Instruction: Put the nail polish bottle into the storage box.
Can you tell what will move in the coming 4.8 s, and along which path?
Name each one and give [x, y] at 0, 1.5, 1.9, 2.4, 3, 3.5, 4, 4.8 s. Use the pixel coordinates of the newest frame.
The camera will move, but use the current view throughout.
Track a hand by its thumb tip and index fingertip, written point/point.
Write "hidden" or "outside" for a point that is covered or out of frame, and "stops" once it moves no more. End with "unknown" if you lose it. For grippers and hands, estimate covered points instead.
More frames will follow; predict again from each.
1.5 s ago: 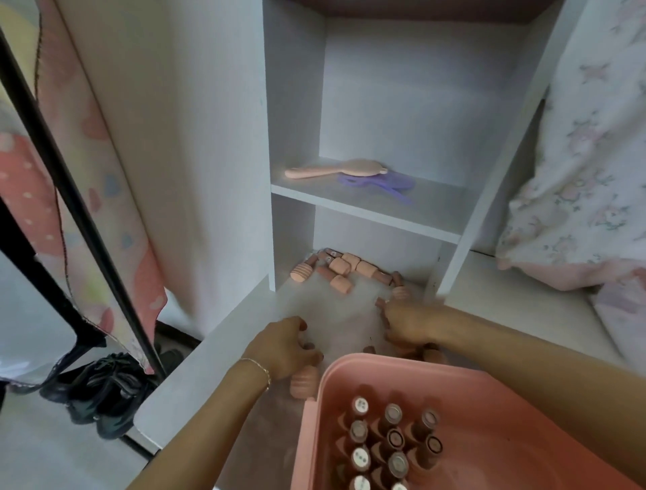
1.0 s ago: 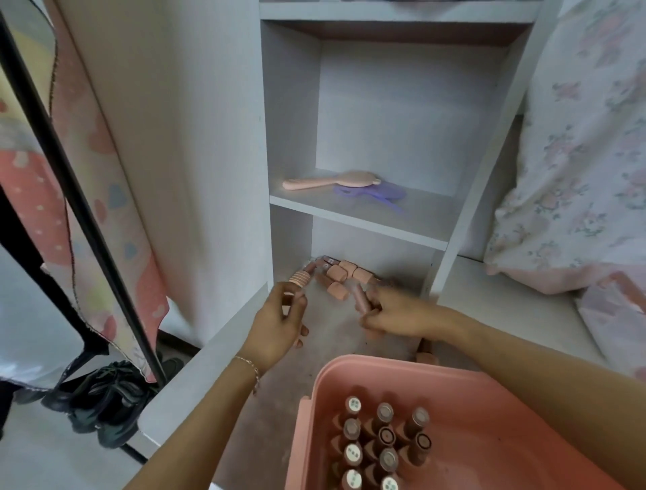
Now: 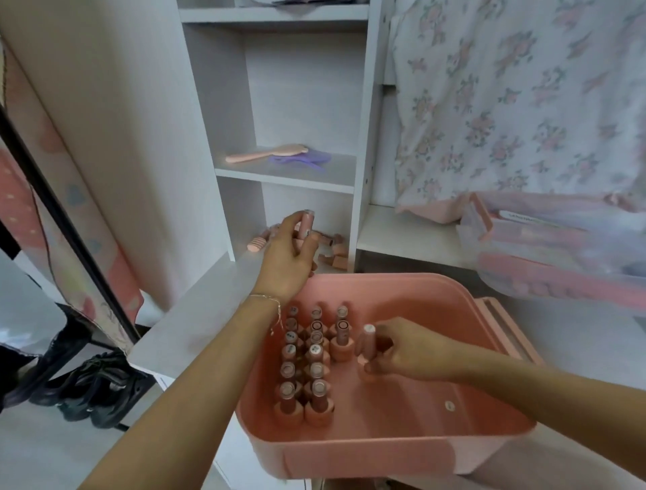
pink nail polish bottle: [368, 354] [345, 353] [343, 352] [343, 352] [344, 352] [345, 346] stops
pink nail polish bottle: [304, 230] [308, 232] [309, 232] [309, 233] [310, 233] [318, 239] [356, 254] [379, 382]
left hand: [314, 229]/[313, 210] [319, 231]/[317, 208] [319, 231]/[316, 208] [319, 233]/[319, 211] [320, 233]/[320, 211] [330, 246]/[327, 223] [350, 273]/[350, 249] [339, 268]/[340, 278]
right hand: [367, 366]/[370, 358] [356, 363]/[364, 370] [352, 364]/[359, 373] [359, 365]/[373, 372] [340, 364]/[363, 371] [360, 283]/[359, 288] [369, 240]/[376, 239] [364, 376]/[365, 358]

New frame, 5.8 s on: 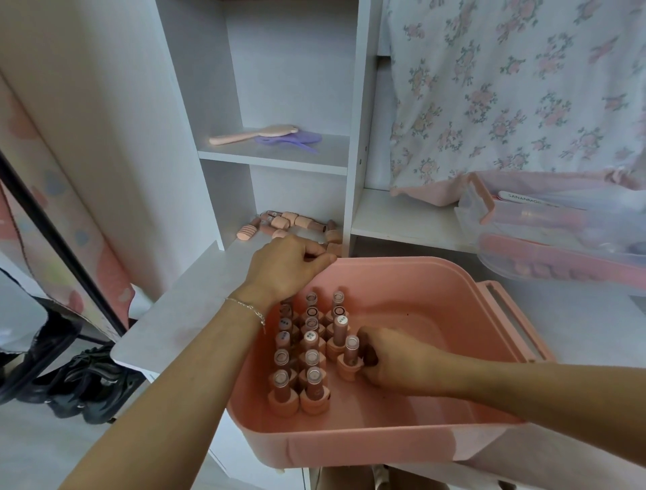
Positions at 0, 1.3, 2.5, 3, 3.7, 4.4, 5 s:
pink nail polish bottle: hidden hidden hidden hidden [284, 205] [288, 195] [377, 352]
pink nail polish bottle: [247, 230] [247, 230] [247, 230] [247, 230] [246, 230] [219, 177] [297, 236]
left hand: [332, 251]/[332, 262] [333, 250]/[331, 261] [300, 235]/[303, 244] [245, 251]/[247, 243] [255, 233]/[250, 228] [235, 172]/[233, 174] [313, 233]/[312, 241]
right hand: [358, 359]/[369, 360] [342, 369]/[370, 369] [336, 221]/[332, 227] [296, 237]/[298, 227] [274, 203]/[279, 205] [275, 180]/[274, 189] [360, 358]/[381, 347]

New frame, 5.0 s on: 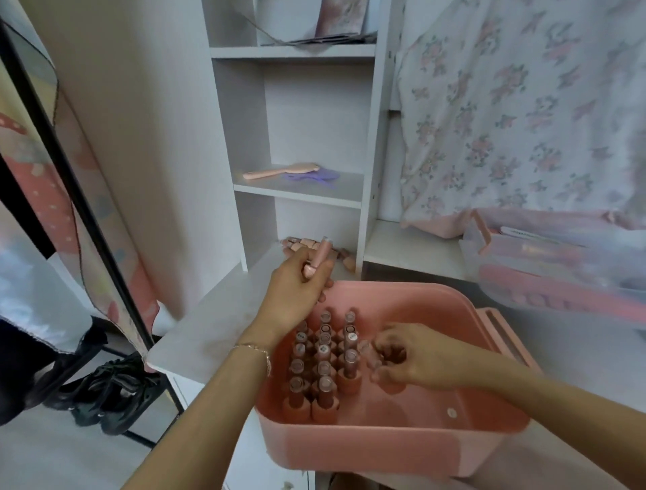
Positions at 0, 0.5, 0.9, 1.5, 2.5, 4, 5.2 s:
pink nail polish bottle: [384, 368] [384, 397] [369, 399] [354, 394] [351, 388] [351, 379] [351, 379]
pink nail polish bottle: [317, 260] [316, 267] [318, 269] [318, 269] [320, 269] [364, 400] [355, 404]
left hand: [330, 258]/[329, 265] [329, 266]/[327, 272] [331, 267]/[331, 274] [332, 267]/[332, 275] [333, 271]/[333, 279] [322, 286]/[314, 270] [324, 285]/[315, 273]
right hand: [368, 372]/[388, 363] [379, 387]/[372, 374] [369, 385]/[359, 378] [354, 380]/[346, 373] [344, 375]/[329, 360] [360, 386]/[352, 377] [352, 397]/[350, 368]

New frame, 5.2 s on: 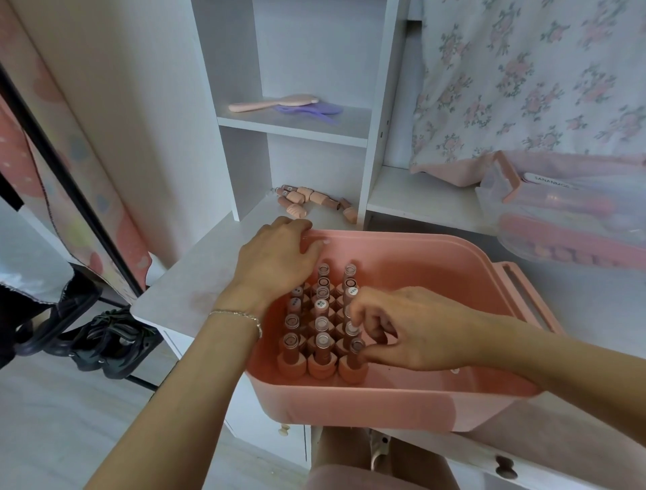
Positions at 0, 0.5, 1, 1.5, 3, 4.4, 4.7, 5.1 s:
pink plastic storage box: [396, 327] [396, 327] [396, 327] [396, 327] [396, 327] [396, 329] [398, 340] [396, 340]
right hand: [350, 354]/[349, 324] [354, 378]/[386, 375] [346, 373]/[390, 369] [352, 377]/[377, 375] [359, 330]/[333, 320] [363, 274]/[343, 262] [367, 238]/[354, 236] [369, 239]/[355, 234]

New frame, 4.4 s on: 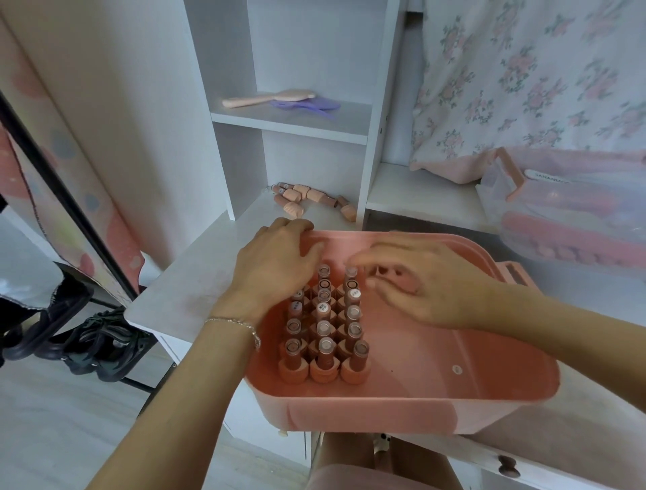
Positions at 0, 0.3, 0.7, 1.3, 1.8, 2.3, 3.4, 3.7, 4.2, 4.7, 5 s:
pink nail polish bottle: hidden hidden hidden [364, 235] [375, 230] [384, 161] [392, 294] [390, 294] [388, 295] [393, 286] [393, 286]
pink nail polish bottle: hidden hidden hidden [325, 266] [312, 250] [314, 168] [321, 175] [322, 175] [325, 177] [333, 184] [366, 203]
pink plastic storage box: [399, 328] [401, 340] [399, 340] [391, 352] stops
left hand: [320, 236]/[311, 215] [318, 239]/[312, 217] [319, 235]/[316, 224] [330, 249]/[327, 240] [313, 251]/[313, 244] [315, 147]/[312, 163] [328, 167]/[332, 180] [329, 166]/[333, 181] [335, 170]/[338, 178] [351, 192]/[341, 171] [379, 219]/[384, 184]
right hand: [367, 274]/[346, 262] [368, 236]/[354, 234] [371, 237]/[356, 231] [355, 244]/[371, 253] [376, 252]/[388, 253] [371, 198]/[379, 185] [381, 303]/[386, 303] [378, 301]/[383, 300] [377, 303]/[379, 300] [389, 264]/[397, 283] [396, 195]/[400, 179]

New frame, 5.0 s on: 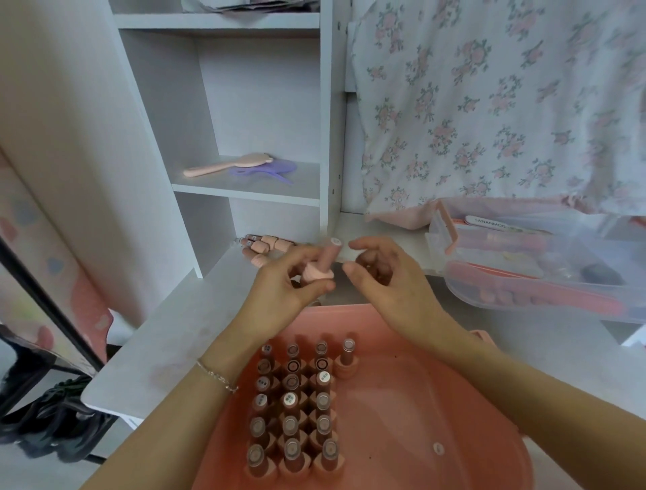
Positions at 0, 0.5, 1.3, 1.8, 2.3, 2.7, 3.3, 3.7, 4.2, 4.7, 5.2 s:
pink nail polish bottle: [321, 266] [366, 281] [359, 382] [354, 380] [349, 377] [349, 378] [350, 369] [350, 369] [350, 369] hidden hidden
pink nail polish bottle: [257, 259] [257, 259] [257, 259] [257, 259] [257, 259] [257, 259] [257, 259] [257, 259] [257, 259] [258, 257] [265, 270]
left hand: [334, 282]/[334, 250] [341, 305]/[345, 294] [339, 305]/[340, 308] [338, 304]/[340, 308] [338, 304]/[341, 306] [338, 303]/[339, 307] [337, 304]/[338, 310] [336, 292]/[335, 296] [233, 268]/[234, 265] [260, 256]/[250, 237] [256, 267]/[256, 266]
right hand: [344, 263]/[345, 249] [376, 249]/[376, 248] [357, 368]/[348, 359] [354, 365]/[342, 359] [345, 362]/[339, 357] [346, 362]/[340, 357] [361, 300]/[354, 294] [356, 289]/[352, 296] [260, 248]/[248, 234] [269, 251]/[283, 238] [269, 244]/[262, 237]

